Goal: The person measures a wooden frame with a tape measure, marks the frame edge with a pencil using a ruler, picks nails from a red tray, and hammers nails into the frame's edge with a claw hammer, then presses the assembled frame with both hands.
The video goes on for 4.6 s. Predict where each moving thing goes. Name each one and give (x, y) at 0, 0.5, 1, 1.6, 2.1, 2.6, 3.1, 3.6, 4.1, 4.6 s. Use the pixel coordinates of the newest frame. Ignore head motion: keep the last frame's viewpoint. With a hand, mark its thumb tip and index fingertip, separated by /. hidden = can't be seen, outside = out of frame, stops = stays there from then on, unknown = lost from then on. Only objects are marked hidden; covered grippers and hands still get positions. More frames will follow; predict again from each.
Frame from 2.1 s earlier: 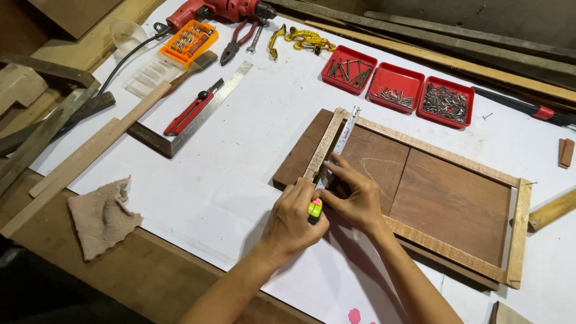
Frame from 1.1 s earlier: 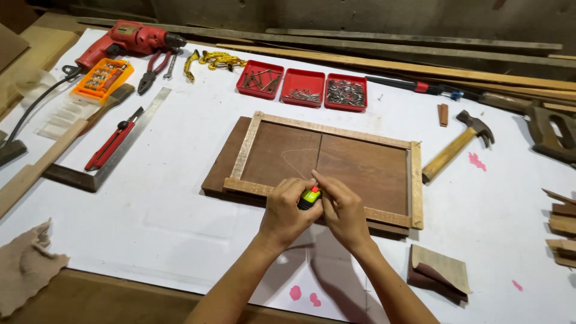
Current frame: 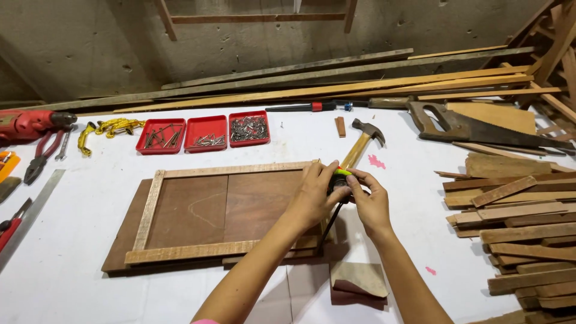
black and yellow tape measure: (339, 183) (346, 136) stops
left hand: (347, 192)/(336, 161) (348, 153)/(340, 123) (337, 147)/(330, 133) (323, 143)/(320, 128) (302, 145)/(301, 135) (279, 132)/(282, 128) (236, 133)/(244, 127) (236, 130)/(243, 127) (236, 134)/(242, 135) (231, 130)/(239, 127)
right hand: (350, 178)/(346, 171) (351, 134)/(356, 126) (339, 140)/(352, 123) (330, 132)/(329, 120) (305, 137)/(300, 132) (290, 137)/(286, 126) (269, 131)/(257, 126) (268, 132)/(256, 129) (266, 132)/(254, 134) (261, 123)/(251, 123)

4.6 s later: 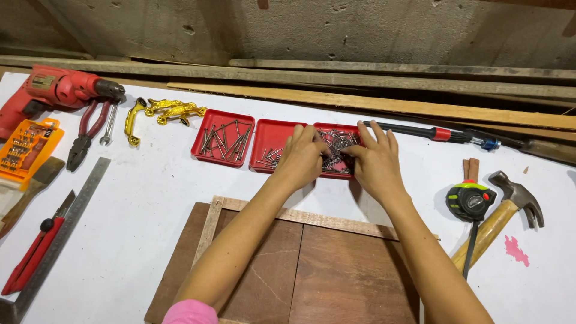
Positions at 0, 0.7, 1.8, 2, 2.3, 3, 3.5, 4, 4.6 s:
rectangular wooden frame: (311, 272) (311, 272) (311, 272) (311, 272) (311, 272) (311, 272) (327, 288) (324, 292) (321, 305)
small metal nail: hidden hidden (323, 162) (312, 181) (280, 221) (187, 321) outside outside outside
left hand: (316, 157)/(326, 154) (326, 153)/(323, 146) (323, 166)/(318, 164) (310, 184)/(307, 182) (277, 223)/(275, 218) outside/(192, 311) outside outside outside
right hand: (359, 157)/(345, 151) (341, 155)/(336, 147) (328, 163)/(329, 159) (314, 184)/(316, 178) (282, 225)/(286, 217) outside outside outside outside

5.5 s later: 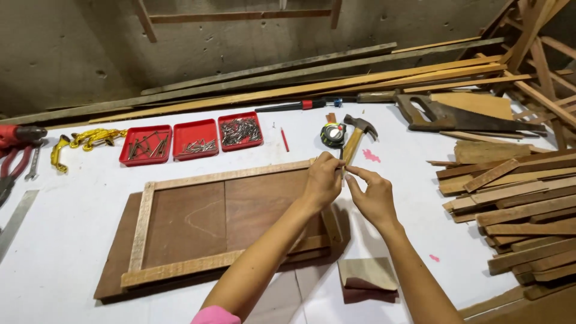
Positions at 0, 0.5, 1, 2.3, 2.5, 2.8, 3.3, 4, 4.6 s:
claw hammer with wooden handle: (353, 144) (354, 140) (353, 139) (304, 162) (266, 185) (211, 233) (153, 285) (96, 300) (105, 300)
left hand: (339, 170)/(344, 164) (359, 155)/(354, 145) (363, 149)/(353, 142) (311, 167)/(303, 159) (273, 193)/(264, 185) (215, 235)/(202, 225) (161, 276)/(152, 275) (102, 278)/(94, 276) (106, 281)/(99, 274)
right hand: (349, 178)/(349, 167) (366, 154)/(363, 147) (370, 150)/(366, 143) (323, 160)/(311, 153) (277, 179)/(266, 173) (211, 222)/(207, 217) (147, 277)/(147, 264) (133, 287)/(128, 266) (127, 285)/(119, 268)

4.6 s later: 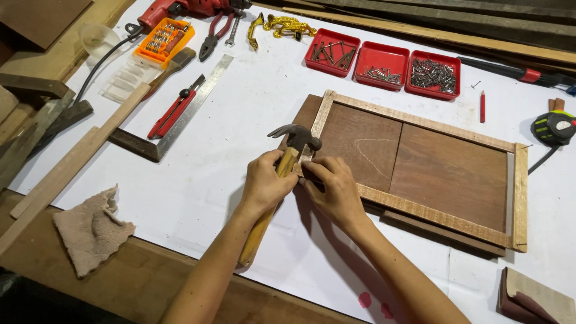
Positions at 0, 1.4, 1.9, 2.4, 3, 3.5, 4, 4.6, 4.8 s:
claw hammer with wooden handle: (276, 184) (287, 187) (287, 193) (266, 189) (269, 191) stops
left hand: (296, 172)/(289, 162) (306, 171)/(308, 168) (309, 179)/(312, 173) (289, 172)/(285, 161) (287, 174)/(282, 158) stops
right hand: (306, 183)/(305, 165) (313, 175)/(306, 162) (310, 165)/(311, 158) (313, 160)/(309, 152) (308, 165)/(305, 158) stops

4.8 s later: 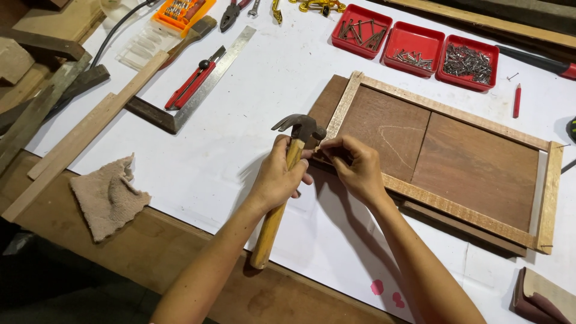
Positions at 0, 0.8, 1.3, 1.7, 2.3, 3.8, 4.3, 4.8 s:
claw hammer with wooden handle: (284, 180) (285, 183) (298, 172) (301, 168) (301, 169) (292, 173) stops
left hand: (304, 160)/(299, 146) (309, 162)/(302, 143) (313, 172)/(309, 164) (316, 170)/(313, 165) (315, 170)/(311, 171) (311, 157)/(305, 132) stops
right hand: (330, 155)/(325, 147) (329, 152)/(337, 141) (331, 154)/(343, 141) (330, 155)/(343, 142) (330, 157)/(344, 147) (327, 164)/(330, 137) (328, 162)/(327, 148) (332, 158)/(332, 146)

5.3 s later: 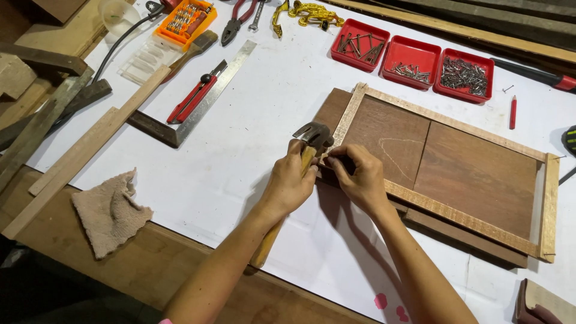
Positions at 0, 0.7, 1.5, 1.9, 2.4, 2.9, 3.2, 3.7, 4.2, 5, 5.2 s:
claw hammer with wooden handle: (292, 184) (296, 182) (304, 173) (304, 172) (303, 173) (300, 172) (307, 167) (308, 171) (311, 167) (296, 180) (302, 179)
left hand: (313, 167)/(307, 145) (321, 162)/(314, 146) (320, 172)/(312, 172) (317, 173)/(311, 171) (317, 174)/(311, 170) (312, 172)/(308, 168) (321, 164)/(316, 160) (321, 172)/(316, 169) (327, 169)/(323, 164) (315, 169)/(310, 148) (323, 175)/(316, 146)
right hand: (331, 160)/(332, 157) (328, 162)/(332, 156) (330, 162)/(332, 160) (330, 161)/(331, 160) (331, 161)/(331, 159) (333, 167)/(332, 162) (335, 167)/(331, 161) (338, 165)/(346, 161) (334, 165)/(346, 162) (333, 169)/(337, 156) (333, 166)/(338, 152)

